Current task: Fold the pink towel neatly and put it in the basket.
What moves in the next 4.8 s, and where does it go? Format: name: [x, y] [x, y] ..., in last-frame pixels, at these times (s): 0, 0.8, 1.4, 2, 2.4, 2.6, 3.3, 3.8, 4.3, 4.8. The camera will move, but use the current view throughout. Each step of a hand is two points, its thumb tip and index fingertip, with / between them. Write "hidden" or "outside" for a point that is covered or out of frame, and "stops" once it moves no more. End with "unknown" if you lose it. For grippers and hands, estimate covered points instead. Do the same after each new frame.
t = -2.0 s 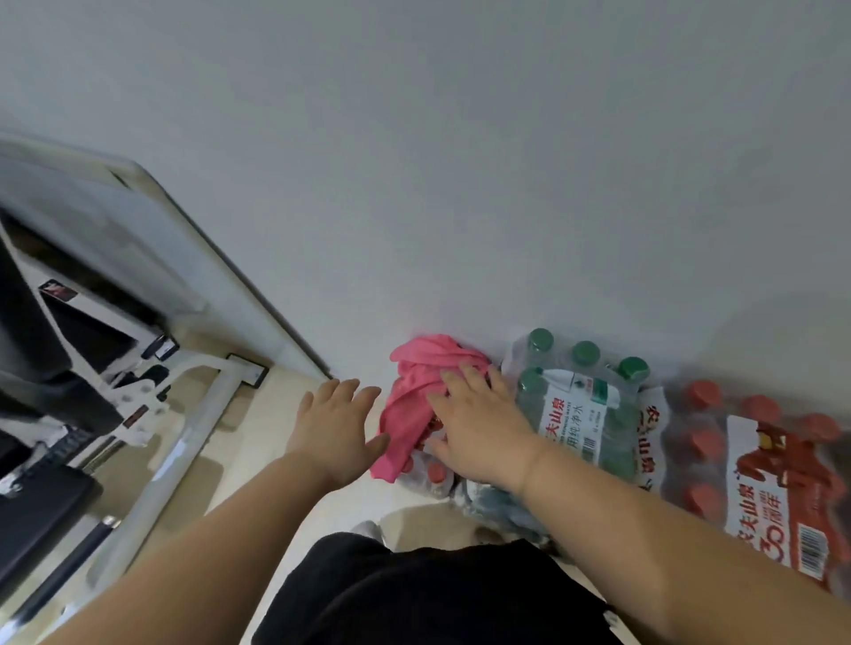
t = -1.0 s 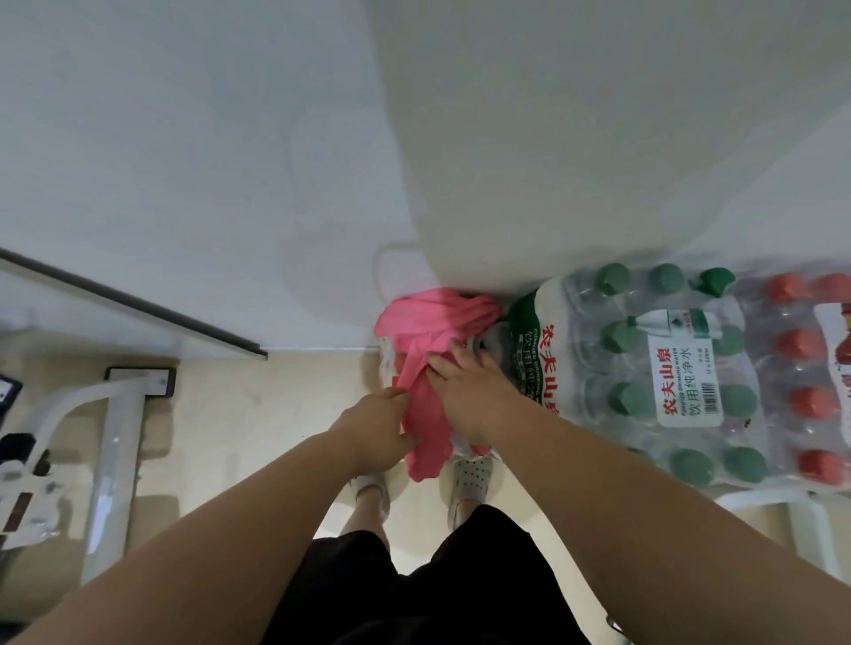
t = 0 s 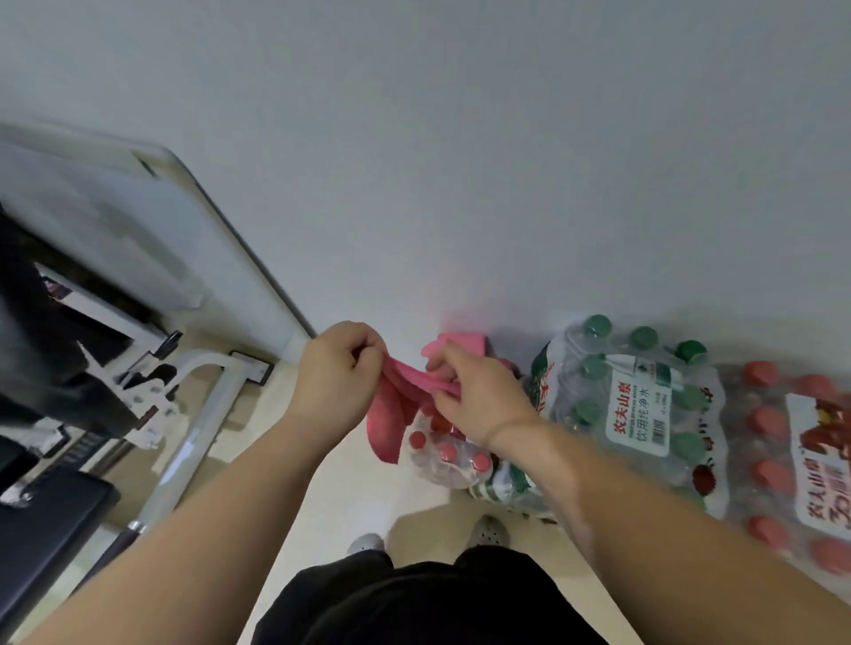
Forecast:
pink towel: [410, 386] [295, 566] outside outside [819, 599] [783, 531] [797, 456] [829, 473] outside [839, 457]
left hand: [364, 354]/[380, 363] [207, 451]/[217, 464] [439, 584]/[429, 590] [586, 612]/[569, 630] [683, 424]/[660, 440] [658, 365]/[641, 383] [680, 351]/[661, 311] [787, 443]/[735, 379] [649, 471]/[595, 413] [575, 450]/[574, 453]
right hand: [436, 391]/[426, 372] [427, 599]/outside outside outside outside outside outside outside [757, 484]/[740, 407] [602, 398]/[591, 351]

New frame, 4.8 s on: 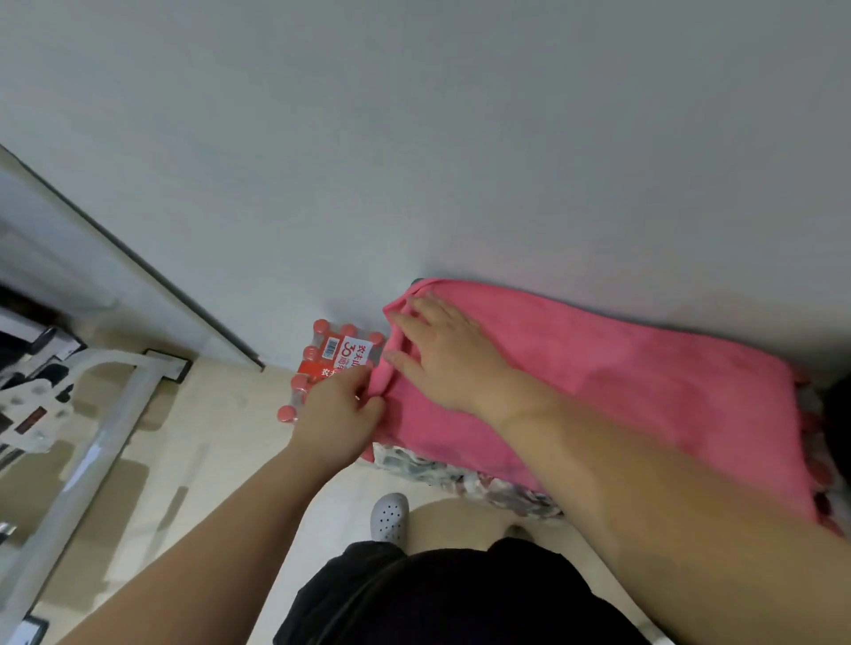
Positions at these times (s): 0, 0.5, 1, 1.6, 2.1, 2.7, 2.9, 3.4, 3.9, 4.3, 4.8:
pink towel: [585, 386] [570, 390] [569, 390] [568, 390] [563, 384] [592, 381] [599, 383] [593, 392] [621, 412] [668, 398] [691, 445]
left hand: [372, 400]/[373, 402] [370, 411]/[394, 377] [376, 428]/[368, 412] [361, 422]/[347, 431] [345, 403]/[358, 401] [411, 437]/[436, 384] [428, 445]/[445, 392] [595, 473]/[622, 418] [686, 500]/[690, 451] [789, 520]/[808, 460] [656, 460]/[658, 458]
right hand: [388, 349]/[392, 309] [407, 356]/[394, 310] [386, 337]/[385, 315] [399, 301]/[407, 297] [380, 299]/[391, 286] [440, 333]/[412, 309] [463, 320]/[450, 286] [634, 303]/[617, 294] [654, 378]/[638, 335] [773, 365]/[761, 308] [677, 374]/[684, 317]

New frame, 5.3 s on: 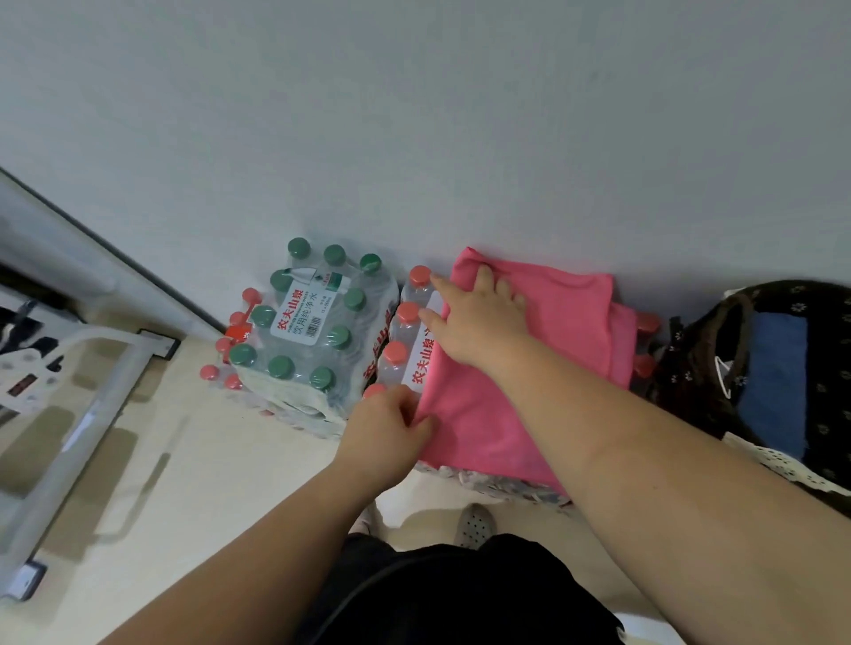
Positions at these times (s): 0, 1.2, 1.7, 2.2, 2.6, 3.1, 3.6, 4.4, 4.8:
pink towel: [532, 356] [323, 312] [335, 321] [339, 323] [332, 325] [325, 324] [357, 336] [384, 340] [377, 343]
left hand: [428, 417]/[416, 423] [205, 355]/[190, 348] [334, 401]/[324, 362] [342, 396]/[324, 384] [336, 390]/[321, 383] [294, 382]/[290, 388] [388, 413]/[391, 412] [362, 312]/[358, 309] [332, 247]/[331, 239]
right hand: [422, 307]/[437, 268] [227, 262]/[258, 221] [380, 321]/[424, 282] [351, 311]/[385, 281] [344, 282]/[372, 265] [349, 276]/[370, 253] [418, 327]/[442, 288] [452, 279]/[479, 271] [460, 277]/[460, 272]

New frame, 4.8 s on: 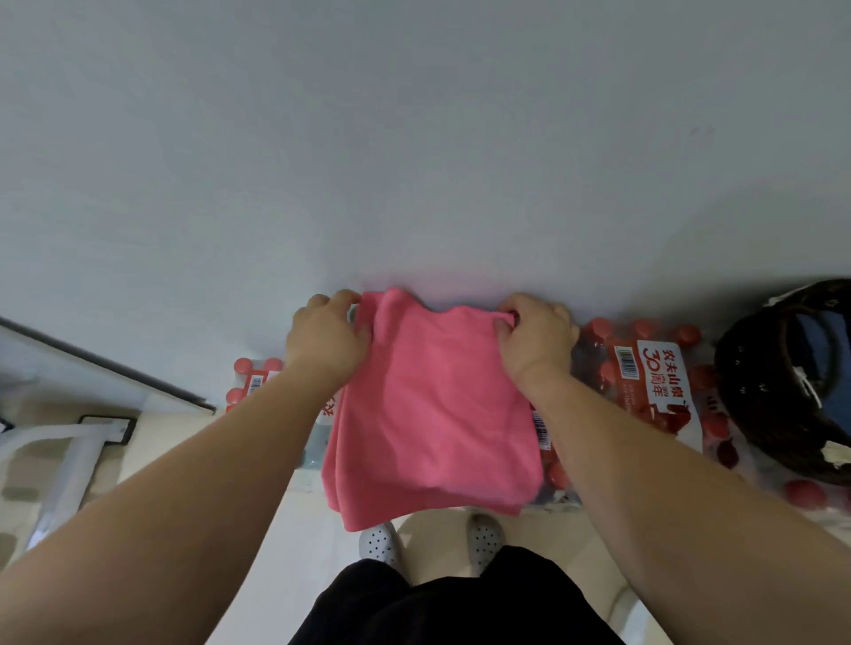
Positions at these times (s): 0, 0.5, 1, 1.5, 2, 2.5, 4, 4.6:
pink towel: [432, 406] [428, 418] [437, 477] [530, 617] [490, 636] [429, 462] [419, 396] [419, 392]
left hand: [364, 312]/[356, 301] [360, 349]/[364, 331] [310, 411]/[303, 414] [316, 558]/[305, 555] [288, 538]/[309, 522] [302, 377]/[310, 370] [312, 448]/[309, 430] [389, 399]/[367, 339]
right hand: [504, 320]/[501, 314] [533, 355]/[512, 342] [571, 418]/[554, 406] [727, 535]/[713, 548] [651, 556]/[640, 571] [560, 389]/[545, 382] [508, 465]/[516, 448] [441, 387]/[477, 330]

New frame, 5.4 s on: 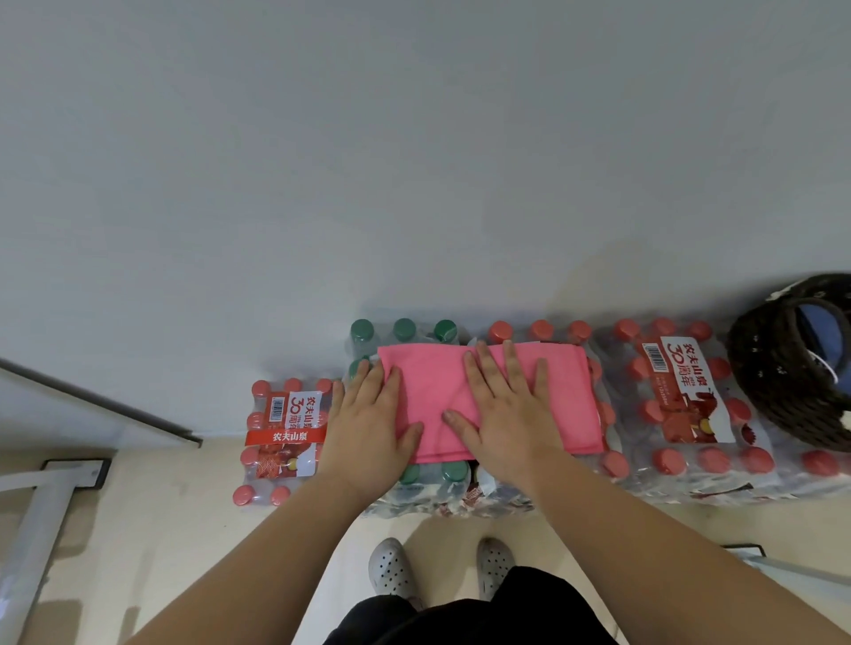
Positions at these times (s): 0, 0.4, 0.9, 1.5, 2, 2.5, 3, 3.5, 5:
pink towel: [465, 396] [494, 392] [548, 375] [576, 386] [568, 391] [543, 392] [535, 377] [577, 365] [555, 396]
left hand: [420, 419]/[393, 363] [423, 401]/[422, 330] [597, 405]/[601, 341] [594, 390]/[560, 339] [591, 397]/[566, 346] [530, 377]/[501, 375] [513, 348]/[518, 331] [580, 390]/[563, 347] [573, 411]/[543, 390]
right hand: [448, 406]/[472, 349] [487, 394]/[498, 340] [627, 360]/[599, 333] [595, 383]/[579, 381] [593, 381]/[569, 338] [551, 430]/[526, 373] [574, 461]/[538, 403] [588, 449]/[564, 414] [563, 412]/[577, 350]

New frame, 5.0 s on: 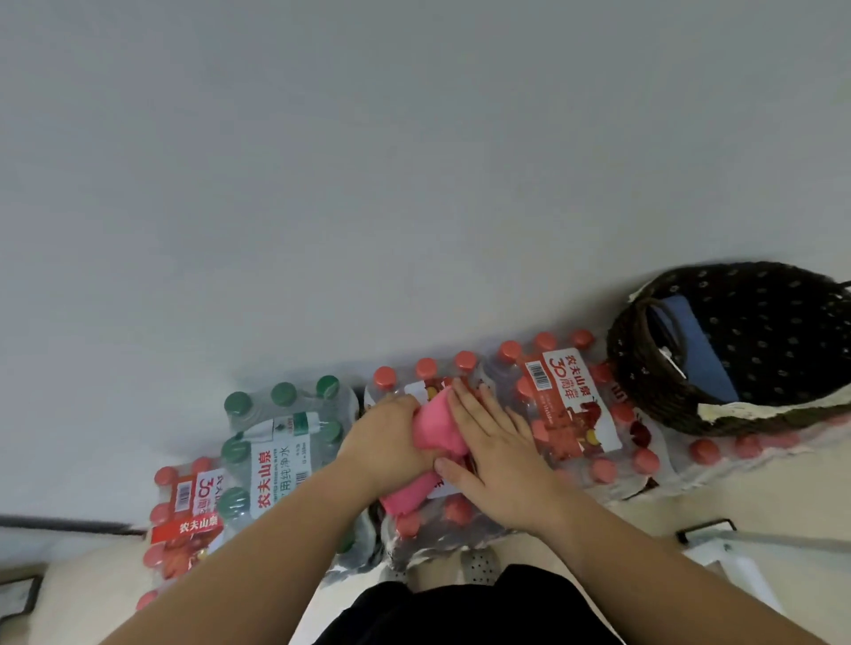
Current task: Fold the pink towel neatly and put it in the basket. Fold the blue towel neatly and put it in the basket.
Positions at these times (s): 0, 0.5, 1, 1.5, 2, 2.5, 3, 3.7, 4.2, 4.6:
pink towel: [432, 439] [485, 399] [729, 300] [785, 325] [722, 346] [741, 343] [731, 345] [742, 342] stops
left hand: [451, 452]/[423, 433] [491, 395]/[481, 336] [741, 297]/[710, 236] [771, 343]/[725, 319] [725, 376]/[687, 313] [722, 378]/[686, 314] [718, 380]/[682, 316] [773, 364]/[737, 307] outside outside
right hand: [436, 457]/[448, 387] [488, 406]/[513, 337] [722, 294]/[747, 231] [791, 297]/[781, 258] [724, 323]/[706, 290] [748, 364]/[700, 313] [730, 390]/[695, 311] [784, 338]/[771, 294] outside outside

